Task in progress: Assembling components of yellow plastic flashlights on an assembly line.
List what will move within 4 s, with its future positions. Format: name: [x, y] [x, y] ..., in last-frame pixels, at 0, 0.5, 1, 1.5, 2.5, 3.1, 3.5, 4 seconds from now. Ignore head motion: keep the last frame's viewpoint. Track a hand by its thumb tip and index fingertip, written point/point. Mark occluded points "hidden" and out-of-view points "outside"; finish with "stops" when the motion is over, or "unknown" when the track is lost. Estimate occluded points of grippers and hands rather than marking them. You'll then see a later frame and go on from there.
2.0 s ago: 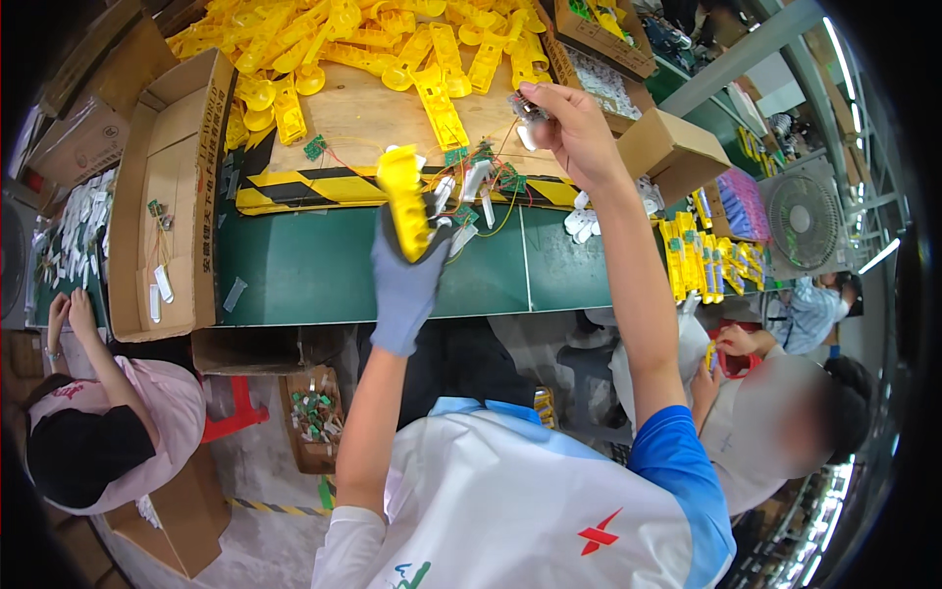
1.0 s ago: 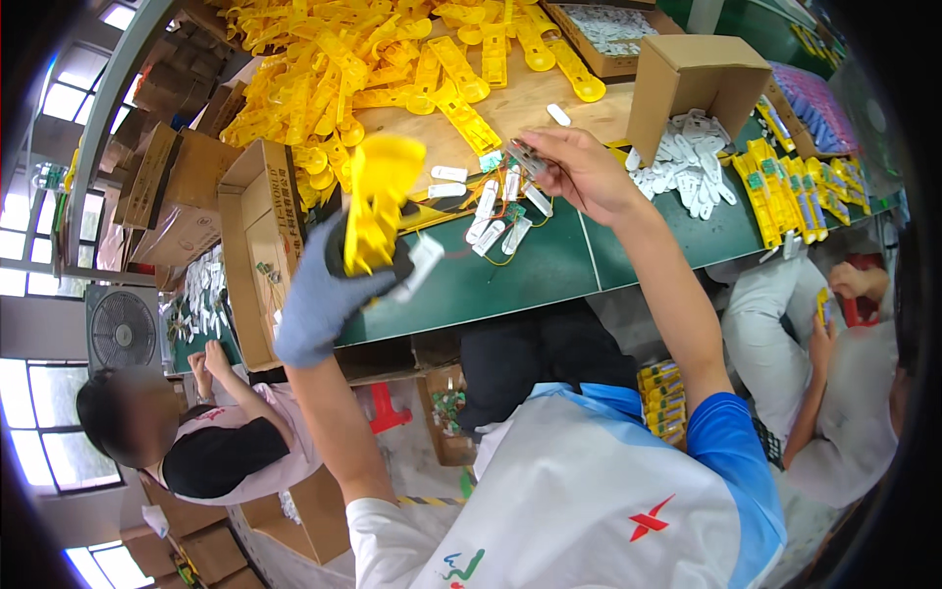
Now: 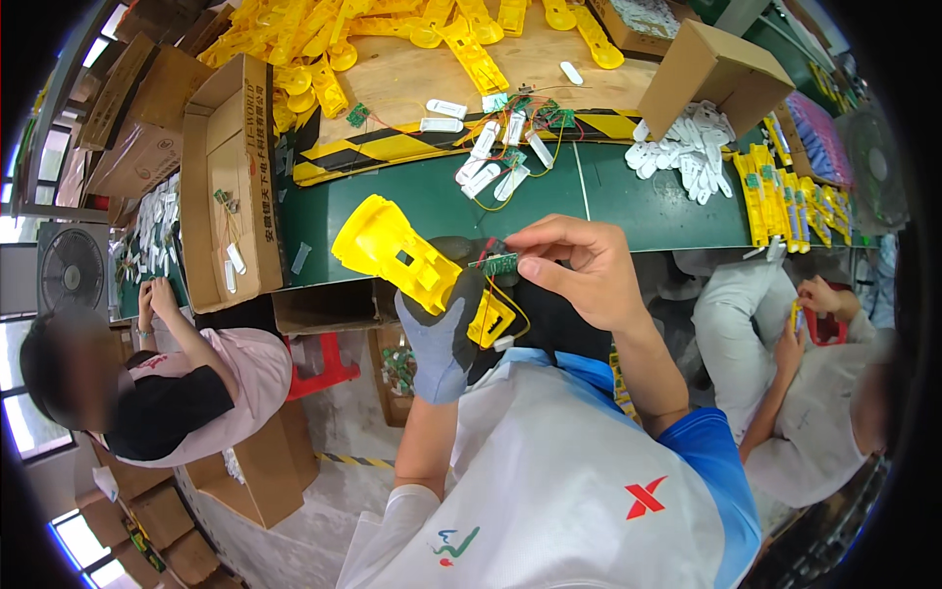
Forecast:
yellow flashlight housing: [419, 269] [447, 256] [417, 244] [489, 261] [499, 263] [497, 278] [505, 271] [495, 270]
green circuit board with wired battery: [499, 265] [506, 260] [524, 407] [500, 253] [502, 246] [496, 256] [504, 252] [493, 248]
left hand: [465, 277]/[444, 247] [515, 287]/[467, 251] [373, 240]/[410, 203] [461, 251]/[474, 218] [486, 257]/[488, 234] [482, 259]/[489, 248] [494, 250]/[514, 244] [484, 245]/[501, 243]
right hand: [526, 268]/[513, 244] [531, 273]/[532, 257] [546, 398]/[542, 387] [517, 252]/[518, 238] [514, 246]/[520, 238] [513, 262]/[524, 260] [611, 209]/[610, 210] [660, 181]/[668, 181]

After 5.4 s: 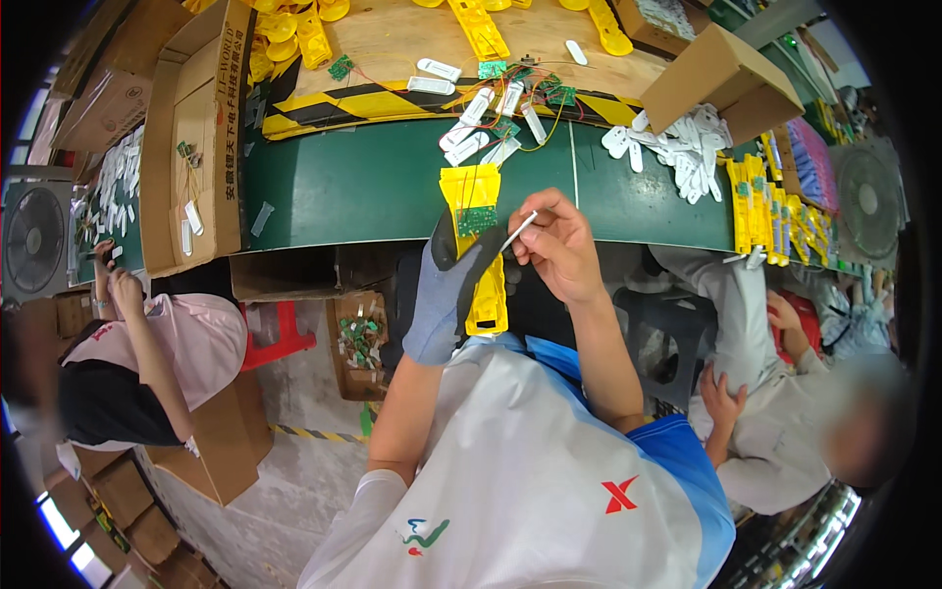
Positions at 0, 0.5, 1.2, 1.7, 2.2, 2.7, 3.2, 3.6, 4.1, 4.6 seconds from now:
yellow flashlight housing: [478, 250] [472, 249] [482, 242] [483, 234] [455, 222] [482, 230] [556, 198] [611, 191] [653, 213] [666, 240]
green circuit board with wired battery: [477, 221] [470, 223] [481, 221] [488, 220] [466, 210] [489, 211] [560, 186] [616, 183] [651, 210] [652, 227]
white oval plastic piece: [518, 231] [509, 233] [494, 222] [503, 225] [483, 212] [501, 214] [547, 198] [591, 201] [633, 218] hidden
left hand: [491, 229]/[485, 216] [475, 228]/[467, 211] [476, 235]/[464, 201] [487, 240]/[471, 206] [477, 237]/[456, 199] [488, 229]/[476, 201] [523, 210]/[521, 182] [573, 208]/[577, 177] [616, 223]/[612, 181] [639, 231]/[627, 199]
right hand: [524, 235]/[523, 211] [508, 234]/[500, 195] [498, 243]/[494, 205] [508, 248]/[499, 208] [491, 236]/[482, 193] [505, 243]/[499, 200] [547, 220]/[544, 187] [587, 221]/[594, 189] [636, 245]/[646, 208] [635, 280]/[655, 244]

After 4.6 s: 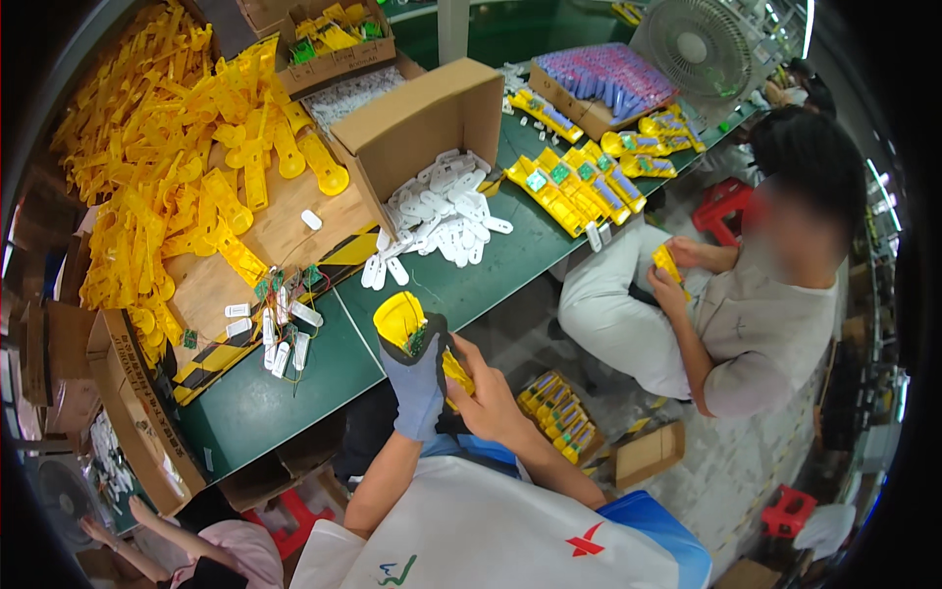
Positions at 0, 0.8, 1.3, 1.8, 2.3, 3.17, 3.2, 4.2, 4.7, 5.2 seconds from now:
yellow flashlight housing: [425, 348] [592, 169] [566, 186] stops
green circuit board with wired battery: [418, 339] [574, 148] [556, 167] stops
yellow flashlight housing: [240, 258] [240, 258] [232, 256] [208, 281] [256, 436] [259, 388] [258, 391] [246, 400] [276, 424] [280, 393]
green circuit board with wired battery: hidden [295, 289] [295, 289] [301, 270] [300, 293] [283, 400] [282, 398] [281, 409] [294, 400] [299, 502]
left hand: [435, 333]/[410, 315] [309, 380]/[289, 363] [251, 256]/[217, 250] [229, 282]/[217, 268] [270, 426]/[236, 408] [308, 391]/[265, 364] [306, 392]/[264, 367] [289, 401]/[248, 380] [308, 411]/[273, 391] [246, 390]/[273, 365]
right hand: [445, 381]/[456, 333] [604, 192]/[614, 176] [392, 272]/[381, 260] [320, 277]/[316, 250] [314, 293]/[317, 286] [292, 429]/[252, 405] [293, 428]/[253, 402] [289, 397]/[284, 383] [314, 401]/[308, 391] [324, 481]/[316, 475]

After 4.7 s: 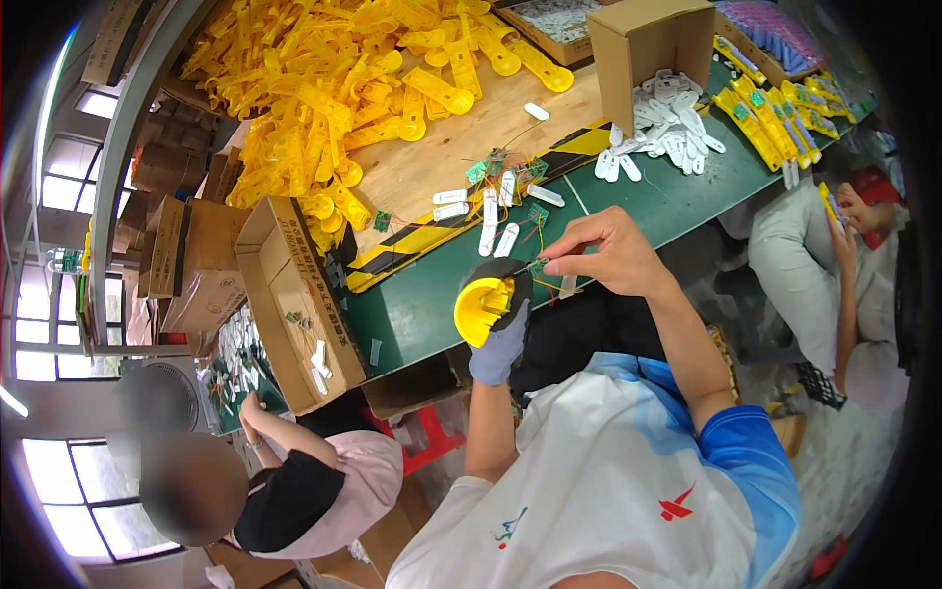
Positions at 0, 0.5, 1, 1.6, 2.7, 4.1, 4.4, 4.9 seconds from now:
yellow flashlight housing: [484, 308] [495, 272] [519, 276] [527, 274] [531, 281] [547, 267] stops
green circuit board with wired battery: [539, 267] [528, 383] [515, 265] [527, 259] [520, 265] [539, 249] stops
white oval plastic piece: hidden hidden hidden hidden [626, 167] [567, 256] [575, 246] [564, 249]
left hand: [525, 296]/[492, 269] [465, 261]/[492, 243] [490, 269]/[513, 248] [511, 268]/[519, 248] [529, 258]/[529, 253] [546, 252]/[543, 243] [541, 242]/[547, 242] [548, 247]/[514, 216]
right hand: [555, 273]/[550, 262] [557, 361]/[550, 353] [536, 261]/[532, 251] [543, 258]/[543, 250] [635, 175]/[645, 163] [570, 259]/[574, 262] [574, 254]/[577, 260] [571, 254]/[570, 254]

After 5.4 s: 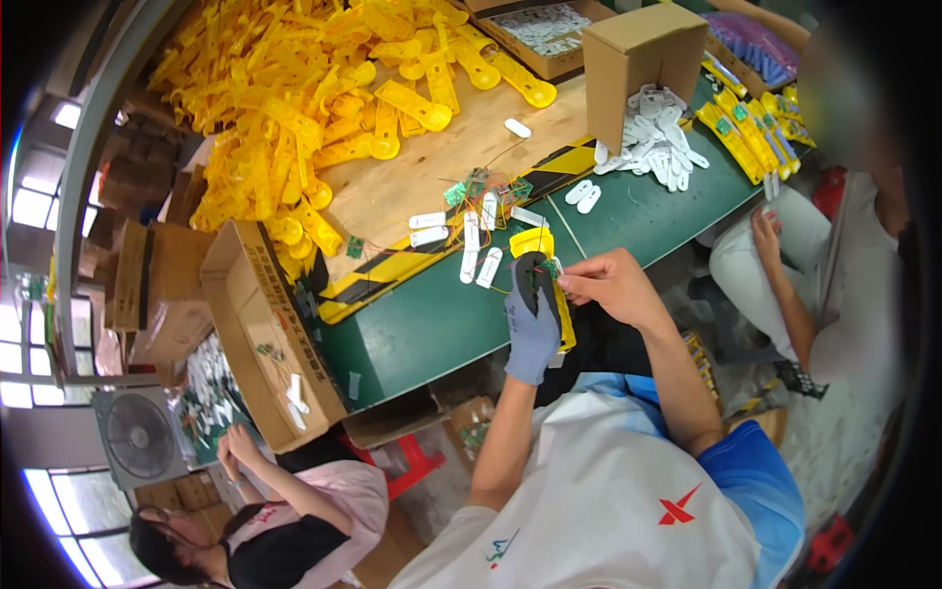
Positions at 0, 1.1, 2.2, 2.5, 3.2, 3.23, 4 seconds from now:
yellow flashlight housing: [546, 289] [554, 286] [547, 290] [546, 291] [537, 289] [535, 289] [527, 288]
green circuit board with wired battery: [546, 268] [555, 269] [549, 277] [551, 278] [532, 273] [532, 272] [522, 273]
left hand: [545, 279]/[537, 261] [552, 276]/[542, 254] [553, 287]/[543, 269] [553, 288]/[545, 267] [540, 280]/[529, 257] [539, 278]/[525, 254] [536, 275]/[515, 252]
right hand: [565, 280]/[558, 272] [572, 269]/[568, 258] [566, 290]/[556, 259] [568, 291]/[559, 261] [558, 303]/[551, 260] [556, 305]/[551, 258] [552, 321]/[549, 256]

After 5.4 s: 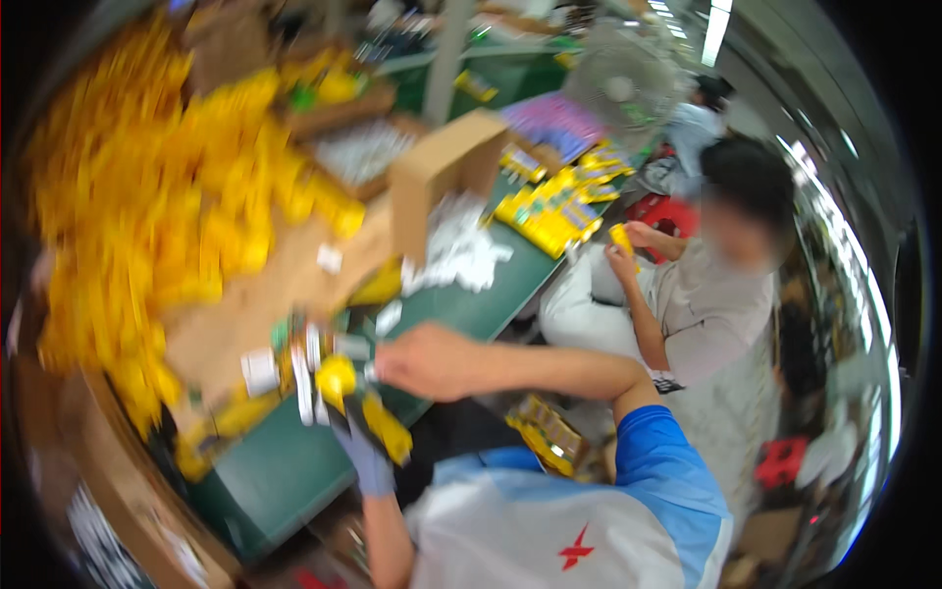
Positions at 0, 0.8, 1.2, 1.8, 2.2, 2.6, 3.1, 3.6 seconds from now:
yellow flashlight housing: [365, 411] [368, 403] [367, 402] [366, 406] [366, 418] [371, 403] [499, 299] [539, 199]
green circuit board with wired battery: [358, 395] [365, 390] [365, 391] [362, 393] [355, 409] [358, 396] [483, 285] [531, 191]
white oval plastic piece: [368, 371] [372, 399] [379, 392] [390, 380] [403, 383] [432, 408] hidden hidden
left hand: [344, 396]/[340, 382] [350, 392]/[354, 380] [364, 397]/[347, 385] [360, 395]/[352, 384] [373, 406]/[354, 394] [333, 411]/[350, 376] [436, 380]/[402, 338] [339, 449]/[319, 428]
right hand: [385, 374]/[390, 367] [381, 402]/[394, 395] [382, 406]/[391, 398] [387, 386]/[394, 382] [402, 382]/[388, 373] [415, 442]/[413, 407] [525, 337]/[534, 305] [551, 214]/[566, 212]

